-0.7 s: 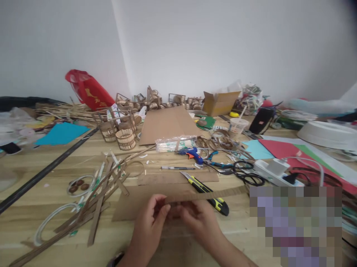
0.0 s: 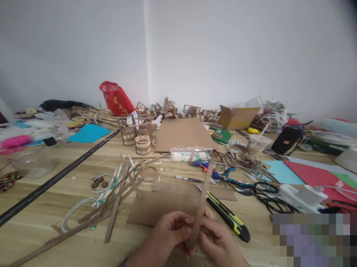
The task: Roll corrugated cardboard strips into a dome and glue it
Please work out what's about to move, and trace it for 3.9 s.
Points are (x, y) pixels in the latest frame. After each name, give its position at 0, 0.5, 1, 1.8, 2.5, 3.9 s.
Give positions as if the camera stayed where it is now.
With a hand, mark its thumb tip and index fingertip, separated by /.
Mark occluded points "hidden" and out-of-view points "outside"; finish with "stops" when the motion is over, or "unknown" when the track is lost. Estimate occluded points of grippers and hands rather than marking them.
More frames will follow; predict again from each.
corrugated cardboard strip: (202, 203) (207, 214) (207, 214) (209, 217) stops
left hand: (194, 230)/(193, 228) (192, 226)/(184, 232) (190, 225)/(184, 233) (190, 224)/(182, 228) (193, 232)/(190, 235) (195, 241)/(183, 231)
right hand: (191, 229)/(185, 234) (193, 232)/(184, 226) (192, 229)/(187, 232) (190, 232)/(186, 235) (196, 238)/(196, 245) (189, 239)/(193, 245)

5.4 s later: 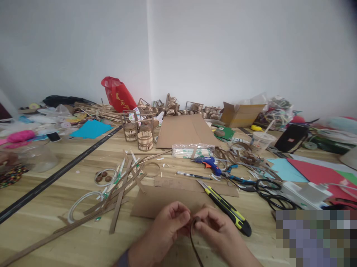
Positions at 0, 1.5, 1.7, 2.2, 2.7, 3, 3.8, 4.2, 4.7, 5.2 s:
corrugated cardboard strip: (194, 246) (232, 220) (242, 218) (237, 232) (201, 188) (233, 240) (235, 251) (235, 254) (228, 258) (231, 240)
left hand: (192, 216)/(187, 216) (194, 218)/(196, 217) (199, 221)/(197, 222) (199, 221)/(199, 221) (197, 220)/(198, 223) (194, 221)/(198, 217) (197, 228)/(196, 235) (198, 232)/(200, 236) (203, 237)/(202, 240) (193, 227)/(200, 230)
right hand: (193, 222)/(194, 228) (194, 224)/(192, 217) (194, 224)/(191, 232) (197, 225)/(188, 220) (201, 223)/(199, 227) (198, 223)/(195, 226) (198, 234)/(195, 235) (198, 236)/(194, 233) (197, 239)/(192, 233) (194, 238)/(192, 225)

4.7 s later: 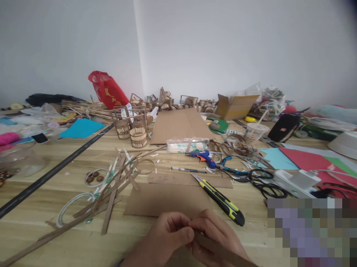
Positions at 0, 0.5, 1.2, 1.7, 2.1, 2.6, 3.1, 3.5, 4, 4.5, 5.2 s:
corrugated cardboard strip: (220, 251) (224, 232) (224, 248) (227, 248) (224, 248) (228, 248) (229, 223) (223, 228) (222, 194) (220, 197) (223, 225)
left hand: (195, 233)/(195, 234) (185, 223)/(194, 225) (193, 234)/(194, 234) (195, 235)/(207, 231) (192, 234)/(198, 236) (195, 238)/(204, 232) (190, 226)/(198, 225) (189, 225)/(197, 215) (187, 219)/(184, 223) (188, 216)/(191, 227) (186, 216)/(189, 235)
right hand: (190, 233)/(185, 228) (187, 233)/(184, 221) (191, 234)/(185, 229) (191, 236)/(183, 224) (191, 234)/(186, 231) (190, 237)/(184, 224) (189, 238)/(187, 219) (192, 220)/(191, 225) (187, 219)/(185, 224) (185, 222)/(182, 222) (190, 225)/(185, 219)

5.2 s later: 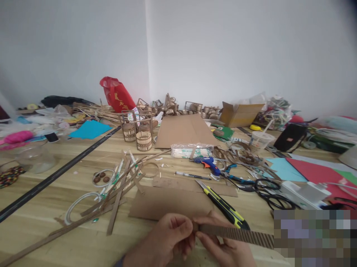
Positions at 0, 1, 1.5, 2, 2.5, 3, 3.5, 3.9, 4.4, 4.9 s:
corrugated cardboard strip: (229, 233) (208, 245) (207, 252) (210, 248) (208, 243) (204, 248) (213, 245) (208, 245) (202, 249) (212, 248)
left hand: (192, 221)/(193, 241) (198, 232)/(195, 229) (198, 239)/(194, 235) (198, 232)/(202, 239) (197, 231)/(193, 227) (198, 244)/(189, 234) (196, 234)/(203, 234) (198, 237)/(196, 231) (200, 256)/(187, 236) (195, 236)/(203, 239)
right hand: (196, 230)/(190, 224) (199, 230)/(187, 215) (199, 237)/(187, 224) unknown

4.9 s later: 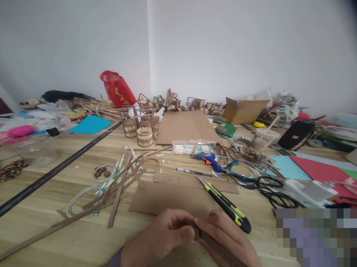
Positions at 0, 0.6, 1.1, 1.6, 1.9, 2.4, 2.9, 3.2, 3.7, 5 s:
corrugated cardboard strip: (214, 245) (203, 241) (209, 245) (204, 234) (198, 235) (211, 241) (201, 234) (202, 236) (204, 226) (201, 225)
left hand: (196, 232)/(204, 235) (205, 235)/(189, 228) (198, 239)/(204, 241) (200, 233)/(193, 226) (204, 242)/(187, 227) (197, 228)/(201, 231) (201, 232)/(190, 225) (201, 234)/(188, 226) (196, 227)/(200, 222) (194, 224)/(198, 223)
right hand: (204, 239)/(192, 221) (207, 241)/(192, 222) (202, 235)/(191, 224) (206, 233)/(194, 220) (207, 235)/(192, 223) (202, 232)/(192, 221) (205, 237)/(194, 221) (204, 236)/(193, 220) (201, 229)/(194, 215) (203, 228)/(195, 217)

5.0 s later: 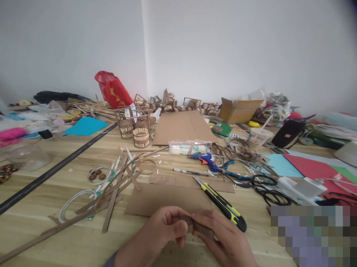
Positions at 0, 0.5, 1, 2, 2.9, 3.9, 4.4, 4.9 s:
corrugated cardboard strip: (196, 226) (186, 227) (192, 226) (187, 222) (185, 220) (192, 230) (190, 226) (190, 224)
left hand: (188, 226)/(194, 224) (200, 231)/(186, 229) (194, 230)/(197, 227) (201, 229)/(185, 226) (187, 227)/(188, 218) (192, 233)/(196, 234) (186, 228)/(195, 226) (186, 226)/(194, 224)
right hand: (198, 229)/(190, 218) (195, 233)/(187, 223) (198, 232)/(191, 218) (200, 226)/(190, 218) (192, 224)/(188, 217) (204, 220)/(196, 214) (214, 163)/(214, 158) unknown

